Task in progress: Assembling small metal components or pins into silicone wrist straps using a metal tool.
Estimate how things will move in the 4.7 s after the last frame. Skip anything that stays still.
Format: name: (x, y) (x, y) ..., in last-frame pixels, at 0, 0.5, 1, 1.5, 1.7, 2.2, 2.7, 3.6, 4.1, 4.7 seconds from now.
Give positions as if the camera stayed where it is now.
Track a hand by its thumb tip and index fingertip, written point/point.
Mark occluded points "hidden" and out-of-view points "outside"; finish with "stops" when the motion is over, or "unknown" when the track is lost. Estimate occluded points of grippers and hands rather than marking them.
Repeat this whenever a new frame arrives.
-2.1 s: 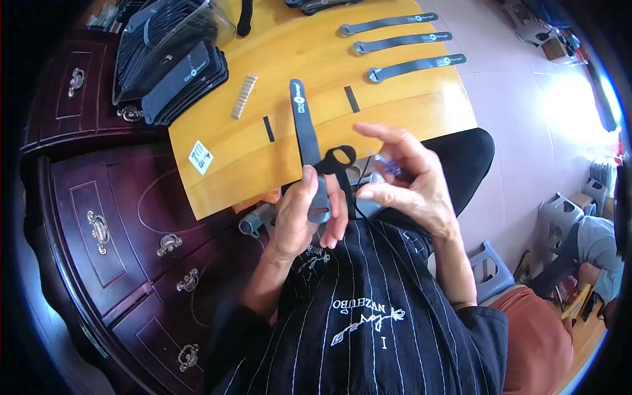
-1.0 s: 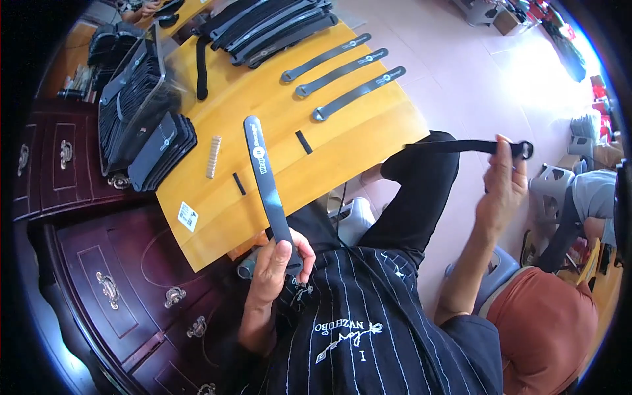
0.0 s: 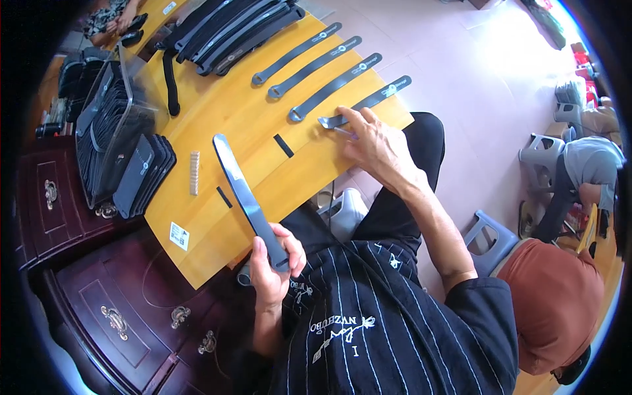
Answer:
stack of gray logo straps: (247, 200) (239, 226) (235, 247) (235, 246) (235, 246) (238, 249) (261, 276) (282, 276) (292, 272) (220, 252)
small pointed metal tool with purple handle: (346, 132) (360, 155) (308, 226) (309, 225) (310, 225) (312, 217) (297, 212) (291, 206) (294, 196) (305, 208)
left hand: (247, 238)/(287, 232) (264, 242)/(280, 218) (280, 229)/(263, 204) unknown
right hand: (349, 141)/(345, 112) (362, 160)/(368, 146) (319, 238)/(308, 219) (323, 234)/(311, 216) (324, 234)/(313, 216) (323, 227)/(315, 209) (309, 222)/(301, 205) (301, 220)/(293, 205) (302, 203)/(296, 193) (313, 214)/(302, 188)

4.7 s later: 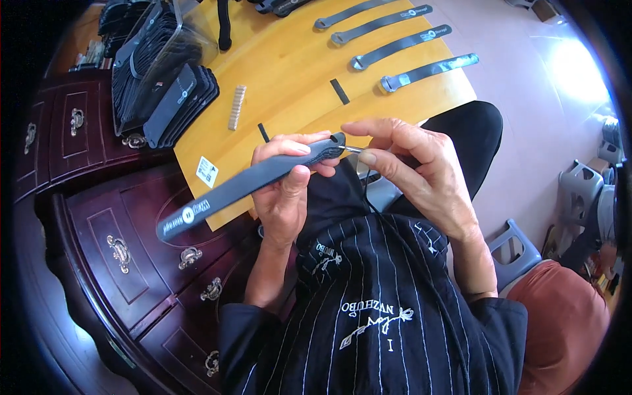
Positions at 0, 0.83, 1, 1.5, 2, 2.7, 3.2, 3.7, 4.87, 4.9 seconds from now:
stack of gray logo straps: (252, 181) (267, 160) (264, 164) (263, 167) (267, 168) (307, 222) (296, 223) (245, 146) (287, 138) (280, 145)
small pointed metal tool with purple handle: (359, 151) (368, 164) (367, 164) (364, 162) (366, 163) (371, 150) (367, 145) (350, 153) (325, 98) (324, 106)
left hand: (301, 168)/(301, 143) (338, 158)/(315, 130) (339, 160)/(314, 131) (338, 158)/(312, 129) (340, 159)/(314, 130) (356, 162)/(336, 146) (350, 177)/(332, 165) (354, 168)/(336, 152) (347, 199)/(354, 216) (348, 202)/(353, 221)
right hand: (368, 159)/(360, 129) (379, 178)/(377, 159) (376, 177)/(374, 159) (376, 175)/(373, 159) (378, 178)/(374, 159) (380, 164)/(378, 147) (373, 156)/(365, 128) (371, 176)/(366, 153) (353, 114)/(337, 98) (354, 115)/(337, 97)

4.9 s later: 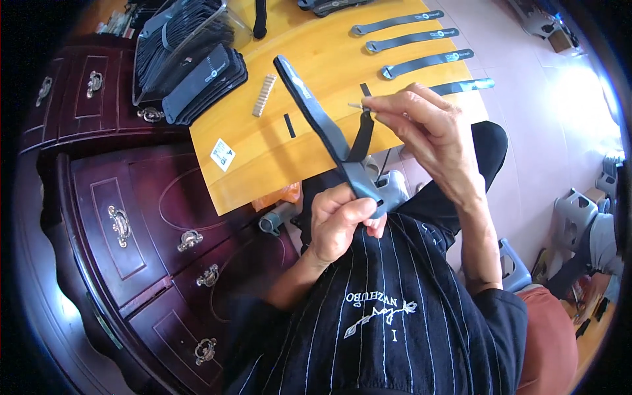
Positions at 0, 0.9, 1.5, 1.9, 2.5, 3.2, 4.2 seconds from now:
stack of gray logo straps: (326, 133) (373, 195) (295, 37) (298, 43) (299, 53) stops
gray logo strap: (361, 138) (531, 26) (571, 212) (540, 219) (429, 188) (345, 172) (362, 113)
small pointed metal tool with purple handle: (361, 107) hidden hidden hidden hidden (353, 180) (438, 84)
left hand: (372, 197)/(371, 216) (340, 262)/(333, 272) (319, 69)/(314, 89) (321, 77)/(310, 102) (264, 97)/(265, 89) (355, 176)/(347, 154) (306, 138)/(308, 128)
right hand: (387, 119)/(375, 101) (550, 44)/(544, 26) (597, 226)/(595, 216) (573, 223)/(568, 216) (449, 175)/(444, 173) (351, 184)/(361, 161) (420, 89)/(420, 80)

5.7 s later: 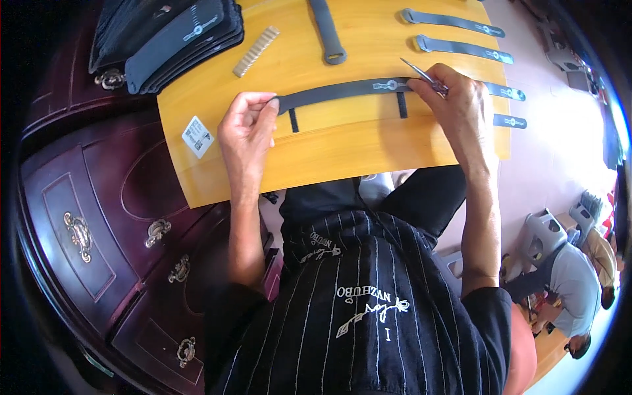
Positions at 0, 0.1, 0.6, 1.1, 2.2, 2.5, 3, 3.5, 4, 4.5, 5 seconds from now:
stack of gray logo straps: (325, 20) (325, 20) (325, 20) (325, 20) (325, 20) (325, 20) (325, 20) (325, 9) outside (316, 32) (316, 32)
gray logo strap: (344, 90) (342, 90) (343, 91) (349, 93) (346, 95) (355, 95) (362, 91) (341, 92) stops
gray logo strap: (499, 91) (499, 91) (499, 91) (499, 91) (499, 91) (499, 91) (499, 91) (499, 91) (508, 103) (516, 133) (375, 163)
small pointed metal tool with purple handle: (429, 79) (431, 79) (431, 80) (431, 82) (419, 79) (393, 84) (429, 80) (500, 111) (485, 91) (492, 106) (454, 152)
left hand: (276, 102)/(274, 99) (277, 102)/(274, 98) (279, 103)/(276, 99) (283, 104)/(280, 100) (277, 108)/(273, 106) (312, 110)/(309, 103) (304, 108)/(302, 102) (325, 65)/(326, 58) (317, 46)/(317, 39) (436, 113)/(447, 95) (287, 167)/(301, 146)
right hand: (416, 81)/(427, 83) (416, 82)/(429, 84) (414, 83)/(429, 87) (420, 86)/(433, 89) (415, 87)/(425, 86) (386, 88)/(405, 91) (416, 84)/(427, 83) (495, 109)/(497, 103) (485, 97)/(486, 86) (486, 111)/(493, 109) (436, 158)/(442, 149)

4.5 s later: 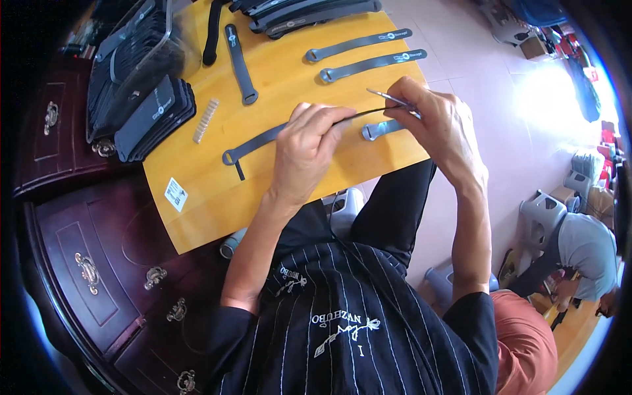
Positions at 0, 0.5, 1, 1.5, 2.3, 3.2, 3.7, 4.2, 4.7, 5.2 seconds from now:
gray logo strap: (367, 112) (282, 181) (264, 171) (264, 138) (261, 140) (258, 141) (262, 141) (272, 139) stops
small pointed metal tool with purple handle: (397, 101) (373, 155) (390, 126) (372, 107) (366, 103) (364, 100) (367, 104) (360, 107) (356, 108) (345, 111)
left hand: (347, 128)/(348, 108) (235, 201)/(247, 183) (228, 199)/(236, 189) (219, 175)/(220, 168) (231, 167)/(227, 160) (236, 167)/(229, 164) (234, 168)/(227, 165) (230, 170)/(223, 169) stops
right hand: (392, 108)/(399, 102) (356, 166)/(364, 157) (366, 148)/(369, 141) (348, 121)/(352, 117) (346, 115)/(351, 113) (346, 111)/(353, 112) (350, 117)/(356, 116) (342, 121)/(349, 117) stops

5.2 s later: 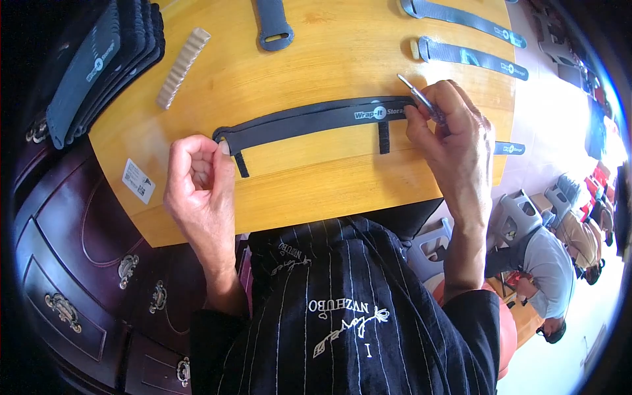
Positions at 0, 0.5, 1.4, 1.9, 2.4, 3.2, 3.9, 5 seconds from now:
gray logo strap: (508, 148) (508, 148) (508, 148) (508, 148) (508, 148) (508, 148) (478, 243) (280, 155)
gray logo strap: (316, 121) (308, 124) (313, 109) (309, 113) (290, 104) (305, 114) (322, 104) (322, 104)
small pointed metal tool with purple handle: (425, 102) (437, 101) (339, 94) (367, 94) (315, 92) (516, 187) (519, 193) (477, 140)
left hand: (225, 146)/(216, 150) (223, 142)/(212, 146) (292, 142)/(303, 117) (295, 171)/(282, 121) (272, 161)/(257, 114) (392, 147)/(405, 91) (410, 210)/(407, 206) (244, 156)/(235, 153)
right hand: (415, 114)/(431, 115) (414, 107)/(425, 99) (330, 106)/(358, 97) (341, 112)/(371, 106) (306, 104)/(326, 88) (512, 178)/(509, 185) (502, 186)/(498, 182) (447, 142)/(452, 142)

